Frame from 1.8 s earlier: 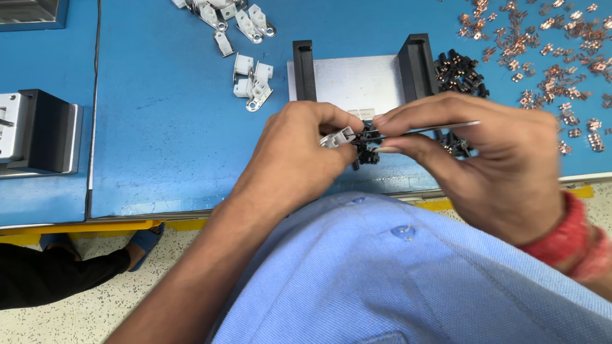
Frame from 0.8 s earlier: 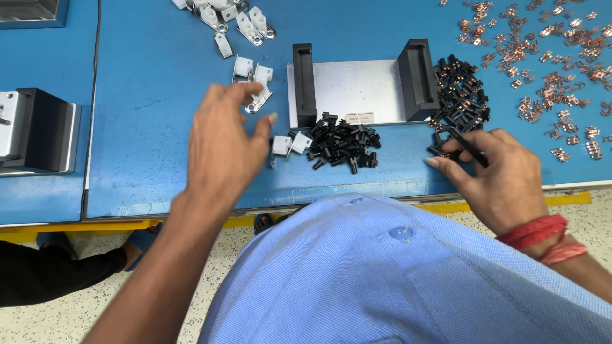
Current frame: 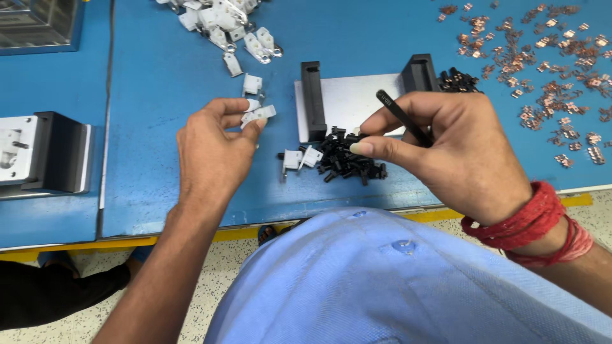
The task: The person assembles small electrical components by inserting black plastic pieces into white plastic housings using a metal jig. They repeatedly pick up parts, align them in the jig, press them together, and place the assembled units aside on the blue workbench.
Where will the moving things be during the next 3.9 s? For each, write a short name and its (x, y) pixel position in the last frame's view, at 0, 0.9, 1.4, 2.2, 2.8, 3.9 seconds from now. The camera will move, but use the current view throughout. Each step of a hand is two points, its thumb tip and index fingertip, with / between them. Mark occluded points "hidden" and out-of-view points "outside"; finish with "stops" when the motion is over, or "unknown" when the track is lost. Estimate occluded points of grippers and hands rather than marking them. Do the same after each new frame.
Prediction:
black metal tweezers: (409, 122) (446, 135) (437, 134) (483, 128) (464, 139) (467, 130)
white plastic housing with metal bracket: (258, 116) (332, 145) (331, 154) (270, 133) stops
white plastic housing with metal bracket: (264, 104) (264, 104) (264, 104) (264, 104) (239, 125) (341, 151)
black plastic plunger with copper contact: (401, 154) (347, 138) (346, 147) hidden hidden hidden
left hand: (261, 123)/(244, 102) (349, 154)/(350, 130) (349, 168)/(350, 142) (276, 133)/(281, 117) (244, 133)/(249, 115) (361, 158)/(364, 138)
right hand: (367, 150)/(372, 135) (416, 153)/(415, 136) (416, 146)/(414, 127) (467, 130)/(458, 123) (428, 150)/(436, 138) (431, 147)/(437, 126)

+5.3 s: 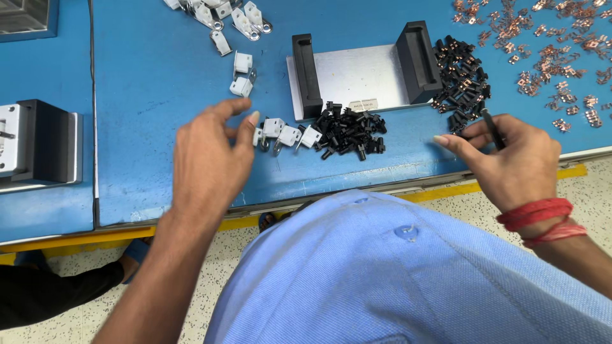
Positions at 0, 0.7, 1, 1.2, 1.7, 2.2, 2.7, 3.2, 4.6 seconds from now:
black metal tweezers: (494, 132) (439, 163) (440, 97) (436, 88) (411, 115) (409, 129) (417, 130) (523, 96) (421, 124)
white plastic housing with metal bracket: (256, 137) (231, 142) stops
white plastic housing with metal bracket: (241, 87) (226, 48) (284, 80) (297, 99) (328, 129) (325, 134) (327, 147) (257, 121) (257, 121)
white plastic housing with metal bracket: (243, 63) (243, 63) (243, 63) (243, 63) (243, 63) (243, 63) (243, 63) (243, 63) (338, 135)
black plastic plunger with copper contact: hidden (388, 133) (393, 59) (380, 63) (362, 97) (351, 120) (348, 134) hidden hidden
left hand: (251, 125)/(244, 107) (243, 60)/(236, 50) (330, 79)/(310, 35) (352, 96)/(334, 62) (358, 134)/(353, 101) (361, 135)/(367, 112) (352, 143)/(357, 120) (257, 102)/(253, 79) (366, 137)/(364, 108)
right hand: (446, 141)/(471, 139) (408, 125)/(400, 148) (434, 50)/(416, 76) (416, 51)/(403, 77) (370, 120)/(371, 119) (391, 127)/(395, 116) (386, 124)/(389, 103) (505, 92)/(490, 87) (376, 131)/(382, 115)

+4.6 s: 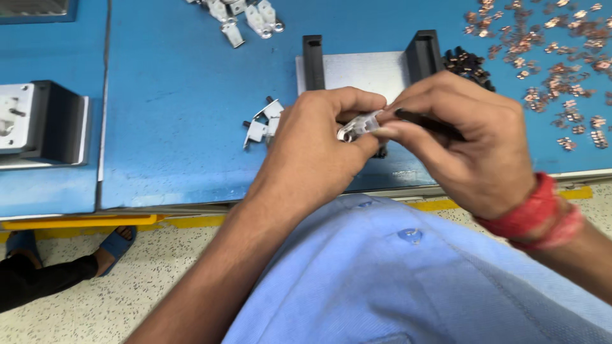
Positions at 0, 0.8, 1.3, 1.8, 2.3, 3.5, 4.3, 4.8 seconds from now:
black metal tweezers: (435, 124) (459, 106) (529, 119) (508, 140) (436, 104) (528, 128) (588, 139) (582, 118)
white plastic housing with metal bracket: (361, 126) (321, 129) (278, 102) stops
white plastic housing with metal bracket: (232, 33) (232, 33) (232, 33) (258, 40) (373, 121) (267, 96) (302, 85) (302, 85)
black plastic plunger with copper contact: hidden hidden (474, 134) (474, 134) (384, 114) hidden hidden hidden
left hand: (378, 135)/(377, 106) (330, 131)/(334, 109) (243, 66)/(237, 45) (258, 52)/(248, 38) (377, 130)/(376, 98) (289, 101)/(266, 69) (412, 136)/(387, 116) (427, 36)/(407, 63)
right hand: (390, 129)/(397, 113) (427, 111)/(433, 91) (516, 108)/(499, 110) (464, 148)/(487, 137) (390, 125)/(394, 111) (504, 133)/(505, 118) (549, 140)/(563, 138) (555, 119)/(561, 119)

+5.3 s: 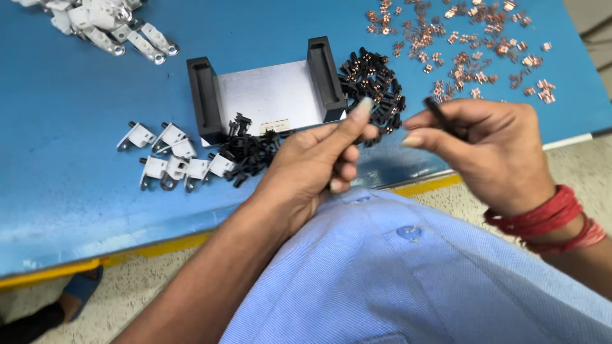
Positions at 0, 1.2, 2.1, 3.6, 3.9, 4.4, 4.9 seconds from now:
black metal tweezers: (446, 120) (466, 116) (446, 123) (419, 141) (438, 130) (498, 114) (424, 128)
handful of black plastic plungers: hidden (337, 172) (359, 171) hidden (335, 179) (345, 171) hidden
left hand: (360, 113)/(369, 142) (336, 154)/(355, 158) (368, 119)/(377, 154) (375, 149)/(374, 148) (343, 157)/(351, 157) (351, 147)/(361, 140) (368, 122)/(371, 130)
right hand: (420, 134)/(418, 119) (421, 135)/(435, 110) (400, 134)/(406, 104) (386, 162)/(378, 131) (404, 146)/(413, 124) (455, 117)/(466, 111) (382, 140)/(394, 107)

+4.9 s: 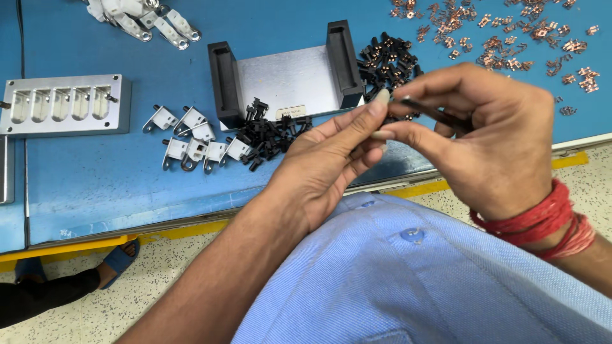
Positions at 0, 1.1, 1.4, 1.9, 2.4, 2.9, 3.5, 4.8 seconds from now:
black metal tweezers: (438, 115) (518, 124) (451, 120) (420, 120) (576, 124) (445, 115) (292, 134) (480, 61)
five-slot metal jig plate: (63, 105) (63, 105) (63, 105) (63, 105) (63, 105) (63, 105) (63, 105) (288, 61)
left hand: (378, 107)/(385, 118) (372, 132)/(386, 152) (391, 127)/(389, 159) (380, 132)/(372, 162) (339, 140)/(348, 146) (361, 119)/(381, 139) (238, 143)/(259, 131) (289, 113)/(267, 21)
right hand: (390, 126)/(406, 92) (489, 142)/(490, 126) (416, 134)/(412, 117) (390, 150)/(388, 133) (518, 121)/(544, 114) (414, 137)/(412, 109) (260, 153)/(266, 129) (442, 67)/(453, 68)

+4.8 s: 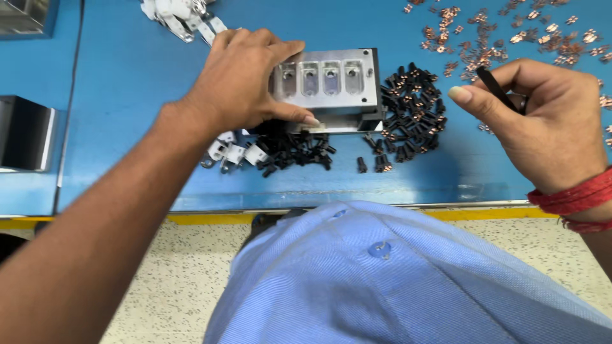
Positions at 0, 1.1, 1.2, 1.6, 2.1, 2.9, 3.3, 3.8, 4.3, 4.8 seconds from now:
black metal tweezers: (499, 92) (299, 149) (332, 135) (323, 61) (355, 94) (319, 118) (331, 129) (374, 69) (378, 108) (386, 78)
white plastic housing with metal bracket: (233, 154) (226, 165) (214, 154) (270, 84) (270, 85) (270, 85) (270, 85) (270, 85) (270, 85) (270, 79)
white plastic housing with metal bracket: (216, 151) (216, 151) (216, 151) (216, 151) (216, 151) (238, 140) (249, 134) (348, 76) (345, 75) (345, 71)
white plastic housing with metal bracket: (199, 148) (199, 148) (199, 148) (199, 148) (199, 148) (284, 114) (324, 80) (324, 80) (324, 80) (324, 72)
white plastic housing with metal bracket: (216, 122) (216, 122) (216, 122) (216, 122) (216, 122) hidden hidden (237, 132) (352, 91) (353, 73)
white plastic housing with metal bracket: (254, 154) (260, 166) (272, 145) (293, 82) (292, 83) (292, 83) (292, 83) (292, 83) (292, 83) (293, 76)
left hand: (308, 126)/(294, 39) (257, 186)/(257, 149) (254, 169)/(247, 135) (292, 94)/(272, 70) (234, 146)/(200, 116) (249, 167)/(252, 124) (269, 145)/(250, 137) (252, 148)/(243, 121) (316, 114)/(318, 108) (332, 88)/(333, 89)
right hand: (461, 95)/(472, 96) (289, 173)/(299, 145) (300, 153)/(311, 125) (312, 84)/(314, 57) (324, 110)/(332, 84) (280, 129)/(291, 91) (300, 123)/(307, 71) (349, 88)/(365, 50) (348, 105)/(357, 78) (359, 88)/(366, 45)

